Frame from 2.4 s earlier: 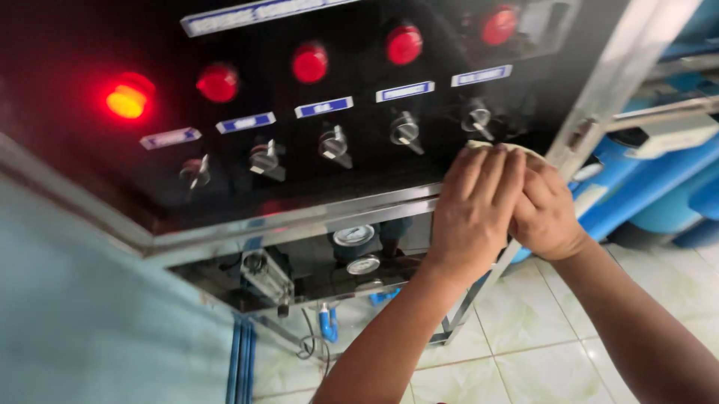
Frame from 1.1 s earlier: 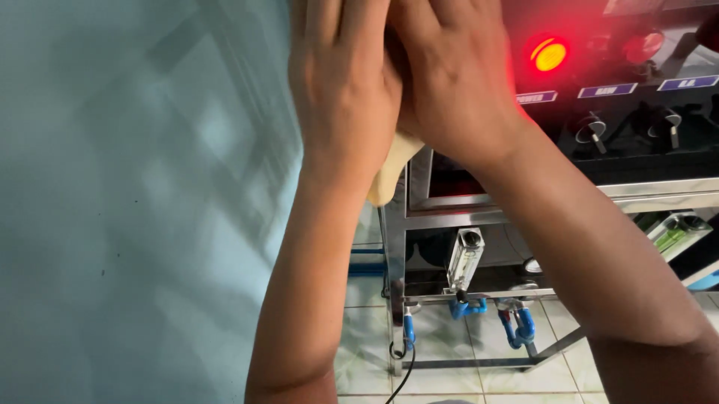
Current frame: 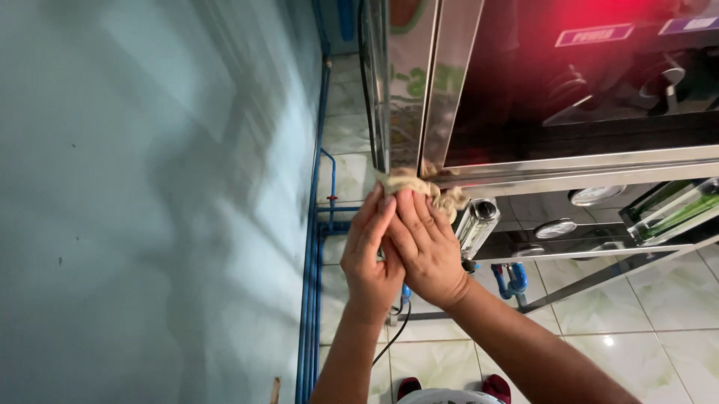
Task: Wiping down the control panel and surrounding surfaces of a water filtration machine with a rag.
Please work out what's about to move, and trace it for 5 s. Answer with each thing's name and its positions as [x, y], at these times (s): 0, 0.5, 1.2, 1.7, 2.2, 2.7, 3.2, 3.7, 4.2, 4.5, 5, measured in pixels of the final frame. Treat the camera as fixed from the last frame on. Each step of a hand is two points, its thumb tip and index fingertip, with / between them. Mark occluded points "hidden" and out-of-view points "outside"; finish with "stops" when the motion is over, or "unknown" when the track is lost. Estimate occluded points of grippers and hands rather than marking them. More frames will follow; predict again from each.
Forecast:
pale yellow rag: [418, 189] [412, 255] [406, 229] [422, 247] [427, 207] [422, 249] [431, 258] [440, 257] [441, 253] [443, 255] [607, 251]
left hand: [388, 225]/[390, 198] [389, 276]/[392, 254] [395, 256]/[400, 231] [420, 278]/[417, 258] [448, 256]/[435, 222] [433, 299]/[426, 264] [472, 305]/[453, 271] [488, 297]/[477, 271] [463, 282]/[455, 258] [452, 275]/[442, 249] [601, 277]/[595, 251]
right hand: [391, 237]/[389, 204] [391, 290]/[388, 262] [398, 255]/[398, 233] [439, 271]/[432, 250] [440, 236]/[437, 211] [429, 280]/[425, 254] [460, 292]/[446, 267] [493, 285]/[475, 263] [478, 286]/[461, 268] [480, 286]/[457, 265] [628, 282]/[611, 249]

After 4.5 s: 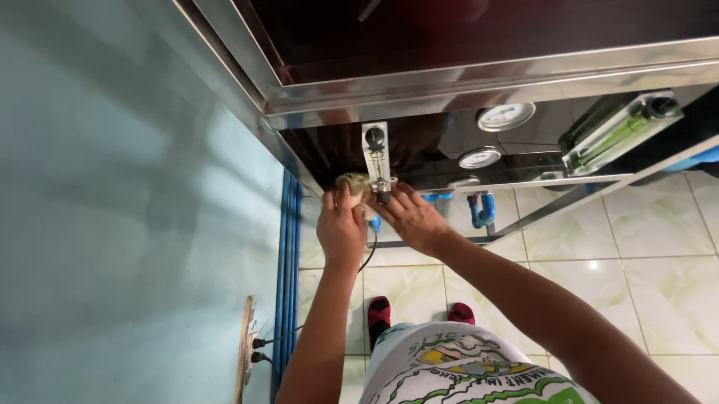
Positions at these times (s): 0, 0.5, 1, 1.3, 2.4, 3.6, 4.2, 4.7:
pale yellow rag: [355, 187] [524, 184] [488, 185] [437, 166] [444, 134] [448, 140] [706, 149] outside
left hand: [362, 208]/[347, 182] [513, 211]/[509, 184] [470, 214]/[471, 195] [443, 207]/[440, 187] [450, 179]/[455, 152] [454, 191]/[444, 158] [692, 235]/[683, 172] outside
right hand: [396, 219]/[372, 198] [542, 216]/[528, 182] [492, 215]/[493, 186] [443, 203]/[438, 175] [441, 169]/[435, 132] [427, 190]/[418, 159] [645, 196]/[656, 166] outside

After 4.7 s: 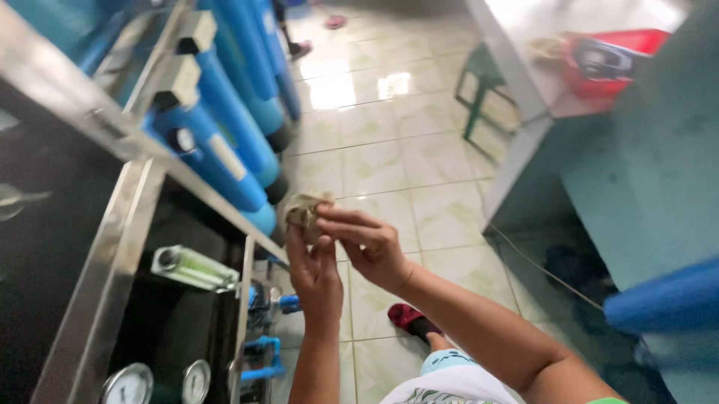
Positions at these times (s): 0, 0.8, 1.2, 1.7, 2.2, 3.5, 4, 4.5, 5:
pale yellow rag: [307, 213] [347, 197] [176, 182] [209, 229] [176, 187] [202, 178] [236, 208] [195, 239] [211, 232]
left hand: [324, 239]/[303, 214] [340, 209]/[331, 208] [237, 202]/[205, 193] [252, 217]/[217, 220] [214, 186]/[190, 196] [216, 190]/[199, 180] [266, 211]/[238, 218] [263, 227]/[220, 243] [274, 221]/[224, 233]
right hand: [344, 228]/[322, 218] [363, 175]/[351, 163] [219, 169]/[207, 158] [227, 220]/[219, 208] [203, 176]/[193, 169] [213, 182]/[197, 156] [254, 207]/[234, 192] [223, 262]/[194, 240] [237, 250]/[211, 223]

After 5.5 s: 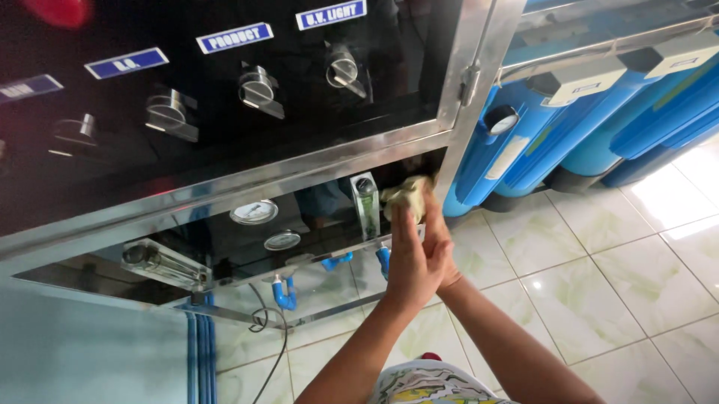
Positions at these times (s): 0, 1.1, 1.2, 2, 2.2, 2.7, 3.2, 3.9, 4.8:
pale yellow rag: [407, 198] [388, 235] [384, 235] [351, 245] [288, 269] [349, 244] [409, 221] [378, 194] [373, 188]
left hand: [454, 248]/[410, 204] [415, 283]/[393, 256] [408, 285]/[386, 257] [342, 281]/[333, 271] [282, 300]/[269, 291] [363, 265]/[346, 244] [409, 243]/[396, 224] [361, 217]/[346, 198] [356, 206]/[347, 179]
right hand: [408, 221]/[426, 188] [378, 263]/[373, 241] [374, 268]/[365, 248] [339, 295]/[326, 275] [298, 304]/[276, 285] [368, 267]/[357, 247] [416, 249]/[406, 227] [403, 203]/[396, 180] [381, 210]/[368, 178]

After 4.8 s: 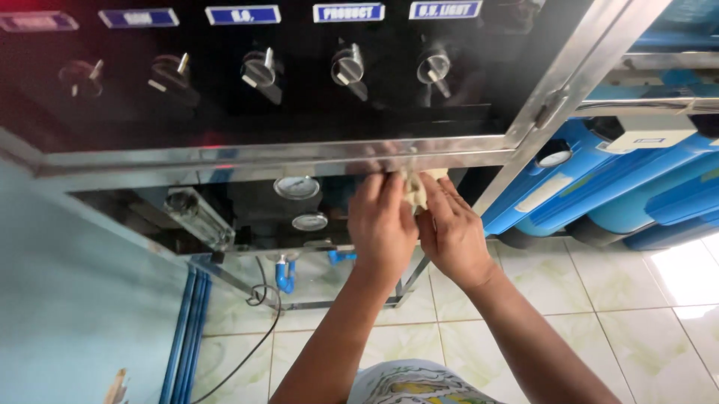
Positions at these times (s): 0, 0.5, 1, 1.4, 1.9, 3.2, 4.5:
pale yellow rag: [419, 186] [359, 192] [365, 229] [367, 191] [360, 207] [281, 218] [271, 234]
left hand: [397, 201]/[395, 172] [331, 221]/[326, 195] [347, 252]/[350, 234] [336, 220]/[335, 185] [345, 245]/[349, 221] [269, 267]/[256, 233] [287, 275]/[272, 248]
right hand: [421, 210]/[418, 175] [338, 227]/[344, 184] [346, 269]/[361, 226] [341, 218]/[357, 186] [345, 239]/[364, 203] [257, 249]/[268, 212] [261, 263]/[254, 237]

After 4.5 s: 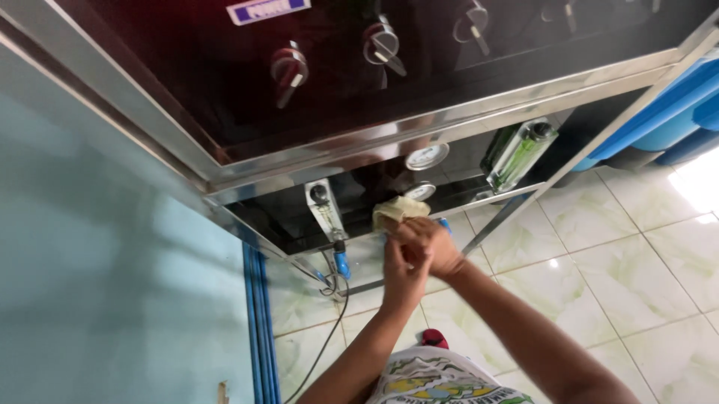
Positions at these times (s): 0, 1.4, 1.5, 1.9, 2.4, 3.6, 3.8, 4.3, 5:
pale yellow rag: [400, 211] [483, 188] [480, 189] [411, 214] [445, 193] [372, 186] [371, 197] [373, 197] [372, 215]
left hand: [430, 247]/[401, 225] [502, 230]/[480, 207] [501, 230]/[480, 210] [420, 256]/[397, 233] [446, 252]/[422, 214] [382, 257]/[346, 218] [391, 265]/[357, 229] [395, 253]/[375, 226] [396, 258]/[382, 236]
right hand: [397, 242]/[387, 218] [464, 221]/[462, 194] [463, 221]/[464, 194] [394, 254]/[397, 222] [427, 235]/[434, 199] [348, 230]/[338, 192] [354, 245]/[346, 210] [366, 245]/[361, 222] [368, 256]/[355, 234]

